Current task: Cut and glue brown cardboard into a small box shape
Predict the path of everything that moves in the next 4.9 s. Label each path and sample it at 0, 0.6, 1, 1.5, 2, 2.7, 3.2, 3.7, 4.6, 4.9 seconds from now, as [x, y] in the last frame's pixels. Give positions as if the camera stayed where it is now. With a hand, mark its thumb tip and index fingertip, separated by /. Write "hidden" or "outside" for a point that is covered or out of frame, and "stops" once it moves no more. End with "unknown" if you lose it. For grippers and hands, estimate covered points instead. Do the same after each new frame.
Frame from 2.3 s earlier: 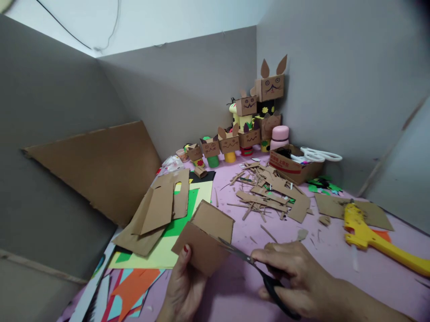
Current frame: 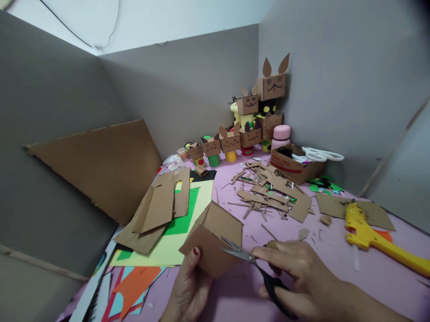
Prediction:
small brown cardboard box: [213, 239] [214, 241] [216, 241] [217, 242] [217, 242] [220, 244] [221, 243] [220, 244] [221, 243] [215, 239]
black-handled scissors: [258, 265] [259, 266] [259, 266] [261, 270] [258, 265] [261, 266] [260, 266] [260, 264] [259, 263] [266, 250]
left hand: [199, 248]/[197, 235] [201, 248]/[200, 235] [203, 246]/[200, 234] [203, 248]/[203, 238] [203, 249]/[204, 237] [206, 253]/[209, 239] [208, 251]/[209, 239] [206, 251]/[209, 238] [209, 251]/[209, 233] [202, 245]/[200, 229]
right hand: [264, 283]/[250, 261] [262, 282]/[251, 267] [264, 284]/[249, 261] [263, 288]/[253, 264] [264, 280]/[252, 262] [264, 281]/[253, 264] [263, 282]/[254, 264] [264, 277]/[253, 264] [262, 278]/[256, 263] [262, 271]/[255, 255]

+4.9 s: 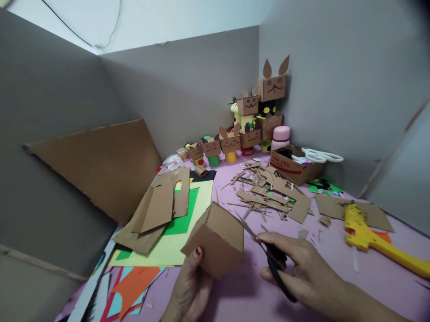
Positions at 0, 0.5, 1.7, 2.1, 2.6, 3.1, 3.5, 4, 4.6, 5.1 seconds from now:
small brown cardboard box: [214, 240] [216, 240] [222, 245] [221, 244] [216, 240] [219, 242] [224, 245] [225, 246] [208, 236] [211, 238]
black-handled scissors: [265, 250] [259, 265] [264, 271] [262, 267] [260, 266] [263, 267] [262, 265] [264, 268] stops
left hand: [202, 245]/[199, 229] [203, 247]/[202, 230] [208, 251]/[211, 238] [207, 250]/[209, 238] [204, 246]/[201, 230] [206, 247]/[204, 234] [211, 250]/[211, 239] [212, 251]/[216, 241] [196, 244]/[193, 232] [199, 247]/[196, 233]
right hand: [262, 272]/[255, 256] [262, 285]/[256, 271] [265, 289]/[260, 272] [263, 284]/[256, 269] [267, 283]/[254, 265] [266, 280]/[257, 267] [267, 280]/[257, 265] [265, 283]/[258, 266] [262, 296]/[255, 274] [263, 303]/[260, 285]

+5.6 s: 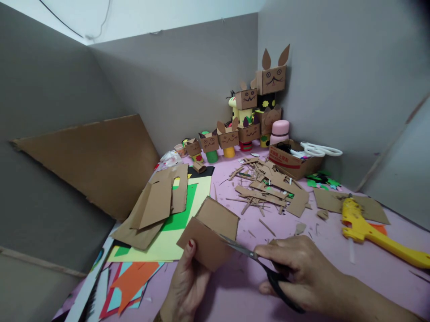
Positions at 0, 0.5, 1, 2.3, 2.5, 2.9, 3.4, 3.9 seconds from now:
small brown cardboard box: [209, 233] [211, 235] [216, 236] [221, 239] [222, 239] [221, 239] [227, 244] [244, 256]
black-handled scissors: [261, 263] [260, 263] [262, 263] [260, 261] [260, 260] [261, 252] [273, 238] [270, 257]
left hand: [197, 241]/[194, 228] [199, 241]/[197, 230] [204, 242]/[202, 224] [210, 243]/[210, 231] [209, 245]/[210, 233] [209, 247]/[211, 236] [229, 260]/[206, 231] [249, 290]/[224, 233]
right hand: [258, 283]/[260, 274] [258, 284]/[259, 271] [261, 282]/[260, 266] [258, 281]/[254, 261] [257, 278]/[255, 260] [257, 272]/[257, 262] [260, 250]/[259, 225] [262, 301]/[254, 233]

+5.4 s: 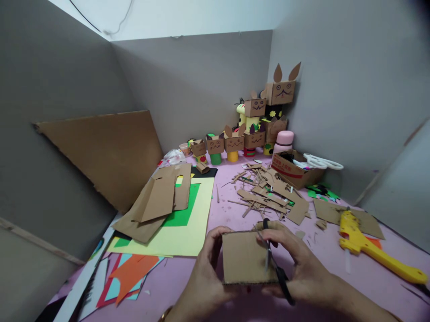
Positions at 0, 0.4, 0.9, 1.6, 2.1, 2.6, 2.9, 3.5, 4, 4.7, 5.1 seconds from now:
small brown cardboard box: [248, 258] [248, 260] [248, 265] [249, 265] [249, 267] [239, 253] [240, 255] [233, 247] [212, 236] [208, 234] [218, 231]
black-handled scissors: [273, 260] [273, 261] [275, 266] [276, 268] [275, 268] [284, 254] [281, 255] [282, 252] [270, 256] [262, 253] [264, 241]
left hand: [253, 294]/[231, 235] [252, 295]/[230, 237] [252, 297]/[233, 240] [254, 298]/[236, 240] [256, 303]/[238, 242] [241, 277]/[225, 231] [242, 279]/[227, 233] [238, 273]/[219, 228] [206, 244]/[201, 223] [202, 237]/[196, 216] [224, 250]/[205, 217]
right hand: [261, 290]/[259, 242] [261, 297]/[259, 243] [263, 304]/[263, 255] [265, 302]/[264, 258] [265, 304]/[262, 256] [278, 286]/[267, 232] [272, 289]/[264, 232] [269, 274]/[261, 228] [259, 278]/[250, 242] [253, 269]/[248, 244] [254, 251]/[251, 231]

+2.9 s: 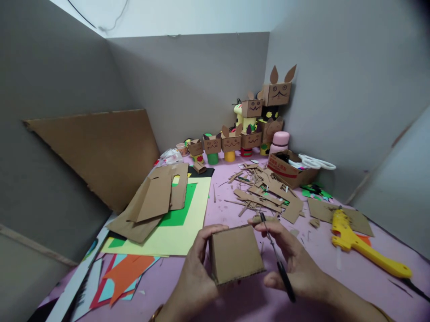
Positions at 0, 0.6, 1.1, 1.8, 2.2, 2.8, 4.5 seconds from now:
small brown cardboard box: [236, 254] [229, 246] [208, 236] [204, 233] [214, 231] [204, 234] [215, 277]
black-handled scissors: [275, 253] [276, 250] [265, 255] [257, 251] [259, 240] [260, 239] [259, 260]
left hand: [237, 277]/[223, 232] [233, 272]/[215, 228] [202, 243]/[197, 223] [198, 237]/[192, 216] [220, 249]/[201, 216] [198, 236]/[188, 215] [196, 285]/[206, 231]
right hand: [266, 286]/[259, 231] [263, 271]/[256, 227] [254, 276]/[245, 241] [248, 267]/[243, 243] [250, 250]/[247, 230] [248, 243]/[247, 226] [254, 268]/[247, 249]

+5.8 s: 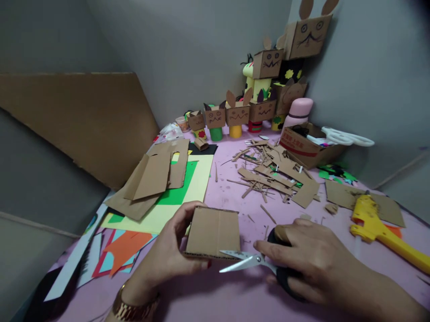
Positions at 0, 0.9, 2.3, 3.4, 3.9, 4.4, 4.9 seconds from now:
small brown cardboard box: [213, 233] [214, 234] [218, 234] [223, 236] [224, 235] [224, 237] [227, 237]
left hand: [212, 266]/[206, 211] [215, 266]/[207, 211] [220, 271]/[212, 213] [225, 272]/[215, 214] [226, 268]/[217, 213] [225, 274]/[217, 215] [229, 272]/[221, 217]
right hand: [277, 264]/[256, 252] [271, 274]/[263, 263] [277, 259]/[265, 257] [278, 258]/[264, 255] [274, 254]/[258, 250] [272, 259]/[261, 256] [279, 257]/[258, 255]

